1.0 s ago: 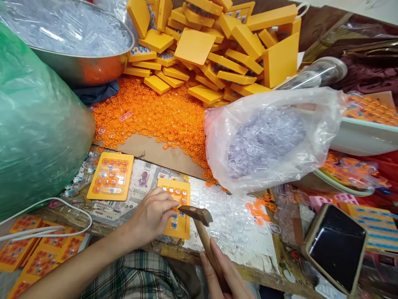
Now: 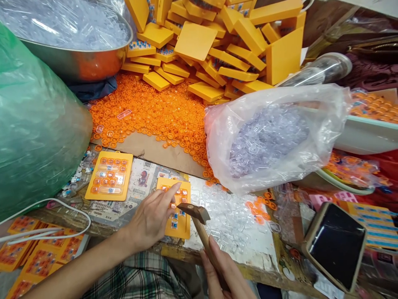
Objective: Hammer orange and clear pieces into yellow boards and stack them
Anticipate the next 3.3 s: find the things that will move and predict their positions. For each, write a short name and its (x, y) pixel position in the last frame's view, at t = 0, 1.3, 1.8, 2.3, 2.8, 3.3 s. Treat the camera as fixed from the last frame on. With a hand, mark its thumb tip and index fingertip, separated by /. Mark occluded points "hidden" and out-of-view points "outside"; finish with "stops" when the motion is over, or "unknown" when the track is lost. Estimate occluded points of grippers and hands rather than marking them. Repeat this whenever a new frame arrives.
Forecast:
wooden-handled hammer: (201, 233) (210, 234) (213, 234) (215, 233) (218, 233) (193, 239)
left hand: (171, 206)/(182, 184) (170, 204)/(180, 191) (169, 216)/(175, 197) (169, 155)/(172, 155) (177, 151)/(177, 148) (159, 216)/(170, 200)
right hand: (206, 257)/(209, 236) (211, 257)/(219, 239) unknown

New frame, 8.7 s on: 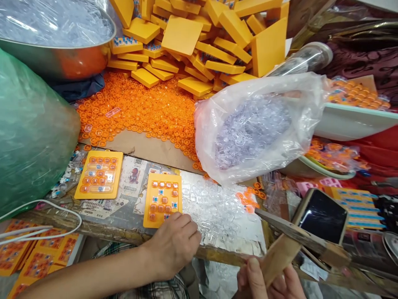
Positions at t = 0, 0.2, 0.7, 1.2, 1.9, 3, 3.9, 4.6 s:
wooden-handled hammer: hidden (279, 250) (205, 220) (178, 216) (184, 223) (258, 237) stops
yellow board with orange buttons: (163, 201) (163, 201) (163, 201) (163, 201) (163, 201) (164, 201) (165, 201) (158, 221)
left hand: (193, 237)/(196, 242) (199, 249)/(203, 246) (181, 249)/(190, 238) (154, 198)/(152, 180) (147, 198)/(153, 182) (158, 206)/(149, 181) (163, 189)/(159, 175) (152, 203)/(159, 191)

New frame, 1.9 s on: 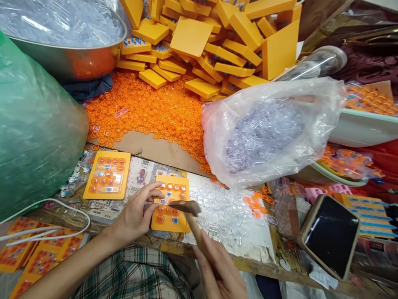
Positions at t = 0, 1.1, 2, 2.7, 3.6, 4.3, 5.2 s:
wooden-handled hammer: (195, 228) (287, 214) stops
yellow board with orange buttons: (171, 203) (172, 204) (173, 204) (167, 224) (170, 230) (161, 221) hidden
left hand: (155, 201)/(161, 184) (165, 209)/(156, 183) (172, 192)/(166, 177) (161, 206)/(166, 194) (163, 214)/(164, 200) (154, 210)/(157, 197) unknown
right hand: (202, 253)/(202, 229) (185, 214)/(184, 197) (240, 187)/(231, 179) (234, 186)/(226, 178) (241, 218)/(227, 203) (252, 231)/(255, 212) (89, 44)/(90, 31)

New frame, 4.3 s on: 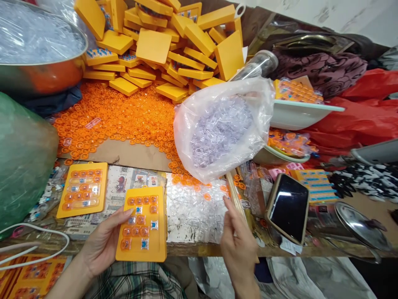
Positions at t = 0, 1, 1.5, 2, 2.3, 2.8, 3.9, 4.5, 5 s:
yellow board with orange buttons: (142, 223) hidden hidden (131, 201) (138, 209) (148, 221) (158, 226) (163, 225) (162, 224)
handful of clear plastic strips: hidden hidden hidden (45, 5) (95, 95) (227, 207) (217, 202) stops
long clear plastic strip: hidden hidden hidden hidden hidden hidden hidden (171, 211) (166, 220)
right hand: (223, 214)/(223, 197) (48, 57)/(49, 43) (46, 58)/(48, 50) (47, 28)/outside (109, 116)/(114, 93) (221, 210)/(229, 194) (214, 190)/(216, 185) (180, 216)/(178, 209) (169, 220)/(176, 210)

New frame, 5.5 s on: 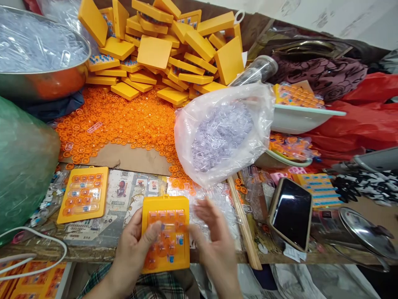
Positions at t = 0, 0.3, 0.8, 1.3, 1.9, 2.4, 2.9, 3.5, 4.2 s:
yellow board with orange buttons: (165, 233) (162, 232) (166, 227) (162, 223) (156, 215) (157, 220) (159, 218) (159, 220) (134, 211)
long clear plastic strip: (168, 227) (161, 217) (165, 214) (160, 213) (154, 208) (156, 209) (159, 208) (161, 215) (136, 207)
long clear plastic strip: hidden hidden (179, 246) (172, 243) (165, 237) (165, 242) (166, 240) (165, 241) hidden
left hand: (160, 219)/(158, 208) (153, 211)/(158, 206) (164, 238)/(160, 203) (173, 241)/(154, 209) (164, 230)/(145, 204) (163, 238)/(150, 202) (167, 232)/(152, 201) (163, 236)/(143, 204) (135, 224)/(113, 191)
right hand: (194, 218)/(205, 199) (238, 220)/(236, 208) (196, 246)/(185, 238) (182, 242)/(180, 234) (181, 221)/(184, 210) (204, 150)/(203, 149) (189, 227)/(192, 217) (176, 224)/(185, 213) (141, 213)/(143, 193)

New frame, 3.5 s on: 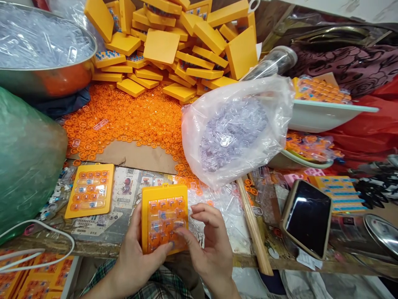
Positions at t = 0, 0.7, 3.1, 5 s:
yellow board with orange buttons: (165, 219) (139, 209) (84, 193) (84, 193)
long clear plastic strip: (167, 215) (141, 206) (87, 183) (87, 183)
long clear plastic strip: (171, 242) hidden (87, 208) (87, 208)
left hand: (169, 237)/(149, 202) (141, 223)/(118, 189) (144, 191)/(138, 178) (166, 189)/(170, 172)
right hand: (183, 225)/(193, 215) (147, 212)/(149, 192) unknown

